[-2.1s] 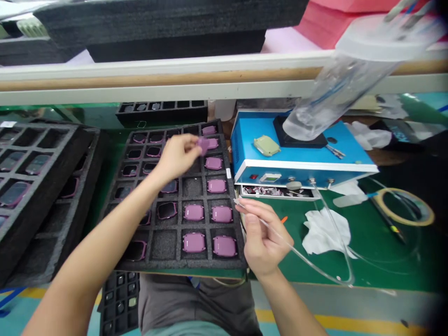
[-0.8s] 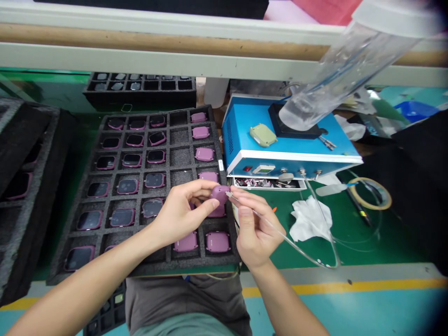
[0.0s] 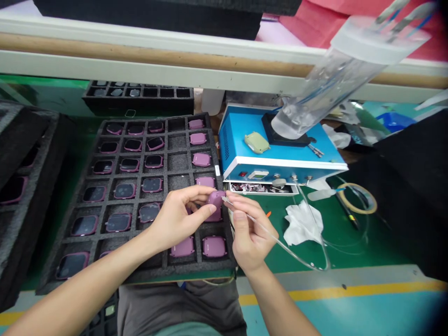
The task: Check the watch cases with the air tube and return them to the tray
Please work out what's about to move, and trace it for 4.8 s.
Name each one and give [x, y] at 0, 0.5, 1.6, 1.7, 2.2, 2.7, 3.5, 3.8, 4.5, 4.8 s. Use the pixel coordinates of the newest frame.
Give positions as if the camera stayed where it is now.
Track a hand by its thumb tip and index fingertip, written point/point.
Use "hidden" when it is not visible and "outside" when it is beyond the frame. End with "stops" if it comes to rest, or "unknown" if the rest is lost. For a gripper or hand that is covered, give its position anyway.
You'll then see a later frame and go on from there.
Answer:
clear air tube: [281, 245] [282, 245] [281, 245] [281, 246] [282, 245] [282, 246] [283, 247] [283, 246] [290, 256] [290, 258]
purple watch case: [216, 199] [216, 199] [215, 199] [215, 199] [214, 199] [214, 199] [214, 199] [214, 199] [183, 175] [180, 187]
left hand: [217, 206]/[220, 194] [217, 206]/[220, 193] [216, 206]/[219, 193] [215, 206]/[219, 193] [215, 206]/[219, 195] [214, 207]/[219, 195] [215, 206]/[218, 194] [215, 206]/[218, 194] [181, 179]/[191, 170] [168, 192]/[180, 182]
right hand: [236, 213]/[231, 206] [236, 213]/[230, 206] [234, 213]/[230, 206] [234, 213]/[229, 205] [234, 213]/[229, 206] [234, 212]/[228, 206] [234, 212]/[228, 205] [233, 212]/[228, 205] [240, 219]/[236, 214] [239, 221]/[235, 216]

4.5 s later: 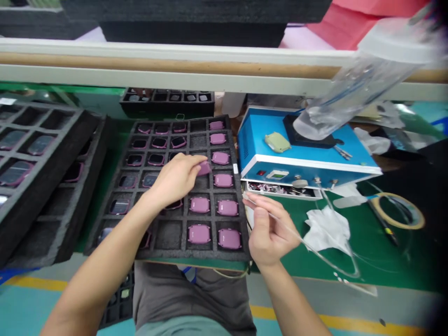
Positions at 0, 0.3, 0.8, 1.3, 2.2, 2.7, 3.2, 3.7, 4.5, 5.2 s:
clear air tube: [307, 245] [306, 247] [301, 245] [297, 236] stops
purple watch case: [203, 168] [198, 179] stops
purple watch case: [174, 203] [174, 203] [184, 190] [228, 193] [230, 196] [228, 196] stops
left hand: [201, 171]/[211, 164] [189, 182]/[200, 175] [182, 197]/[187, 191] [228, 199]/[227, 189] [229, 202]/[229, 193] [228, 202]/[230, 192] [227, 200]/[227, 190] stops
right hand: [256, 210]/[253, 204] [255, 211]/[252, 206] [250, 212]/[246, 207] [250, 205]/[246, 198] [250, 205]/[246, 199] [249, 206]/[245, 199] [248, 206]/[242, 199] stops

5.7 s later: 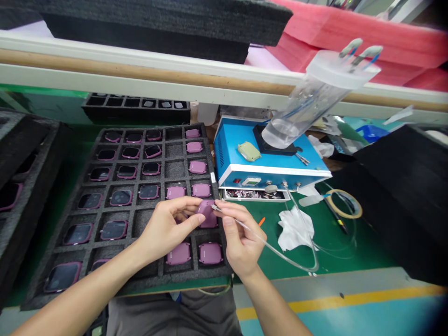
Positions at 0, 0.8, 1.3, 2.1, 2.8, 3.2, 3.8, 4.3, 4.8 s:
clear air tube: [273, 249] [275, 260] [276, 262] [274, 245] stops
purple watch case: [206, 209] [180, 177] [174, 170] stops
purple watch case: [148, 192] [149, 195] [149, 197] [209, 208] stops
left hand: [206, 216]/[207, 204] [176, 179]/[184, 170] [149, 197]/[155, 190] [208, 211]/[211, 205] [208, 213]/[211, 206] [207, 213]/[212, 207] [207, 211]/[211, 205] stops
right hand: [225, 219]/[220, 213] [224, 226]/[221, 220] [223, 230]/[220, 224] [231, 218]/[225, 213] [230, 219]/[224, 213] [229, 219]/[223, 213] stops

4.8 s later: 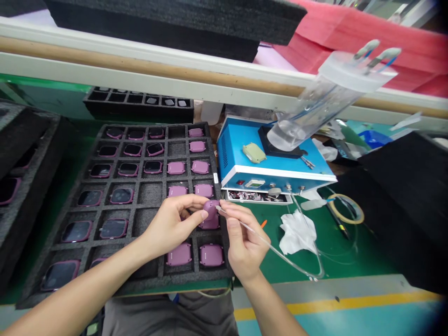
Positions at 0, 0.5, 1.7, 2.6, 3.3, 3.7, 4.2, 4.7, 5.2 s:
clear air tube: [277, 252] [277, 251] [282, 262] [282, 264] [284, 253] [276, 249] stops
purple watch case: [211, 211] [210, 211] [212, 211] [176, 151] stops
purple watch case: [153, 167] [153, 167] [153, 167] [154, 169] [213, 209] stops
left hand: [210, 212]/[212, 204] [210, 212]/[213, 205] [210, 213]/[215, 206] [163, 155]/[170, 149] [212, 212]/[209, 206] [212, 217]/[210, 210] [212, 217]/[212, 210] stops
right hand: [229, 220]/[224, 214] [230, 220]/[224, 213] [231, 225]/[226, 218] [230, 231]/[225, 224] [236, 220]/[230, 215] [233, 221]/[227, 216] [234, 221]/[227, 216] [234, 221]/[227, 218] [231, 221]/[224, 215]

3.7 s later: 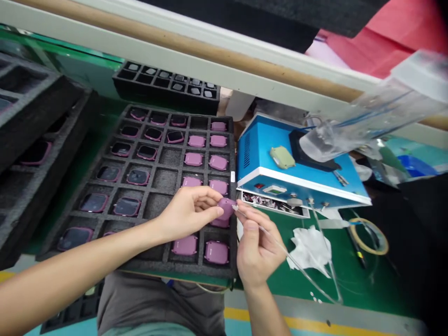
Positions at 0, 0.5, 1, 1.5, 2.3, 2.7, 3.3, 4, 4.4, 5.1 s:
clear air tube: [292, 259] [290, 257] [291, 258] [292, 260] [291, 260] [292, 259] [293, 261] [292, 261] [291, 273] [296, 284]
purple watch case: [225, 209] [225, 208] [225, 208] [227, 206] [227, 206] [227, 206] [228, 206] [227, 205] [224, 199] [204, 123]
left hand: [226, 213]/[225, 205] [226, 213]/[226, 205] [226, 212]/[227, 206] [225, 209]/[226, 204] [226, 210]/[225, 204] [226, 210]/[225, 204] [225, 210]/[226, 203] [225, 210]/[225, 203] [215, 196]/[219, 191] [176, 138]/[178, 134]
right hand: [247, 221]/[242, 215] [247, 221]/[242, 215] [248, 221]/[242, 216] [245, 221]/[239, 213] [244, 220]/[238, 213] [244, 219]/[238, 212] [244, 218]/[238, 212] [243, 218]/[238, 211] [240, 224]/[238, 217] [239, 233]/[237, 227]

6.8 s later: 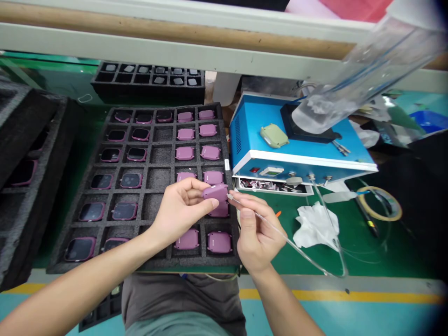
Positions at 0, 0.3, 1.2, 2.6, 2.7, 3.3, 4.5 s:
clear air tube: [292, 245] [292, 245] [291, 244] [293, 246] [294, 246] [294, 246] [288, 259]
purple watch case: [216, 194] [215, 195] [215, 195] [217, 193] [217, 193] [217, 193] [146, 258]
left hand: [225, 203]/[212, 193] [225, 203]/[212, 193] [225, 205]/[212, 194] [227, 204]/[213, 192] [227, 203]/[213, 193] [227, 203]/[213, 192] [156, 208]/[161, 205]
right hand: [243, 210]/[237, 203] [243, 210]/[237, 203] [242, 211]/[237, 203] [240, 210]/[233, 203] [240, 210]/[233, 203] [240, 210]/[233, 203] [237, 218]/[233, 213]

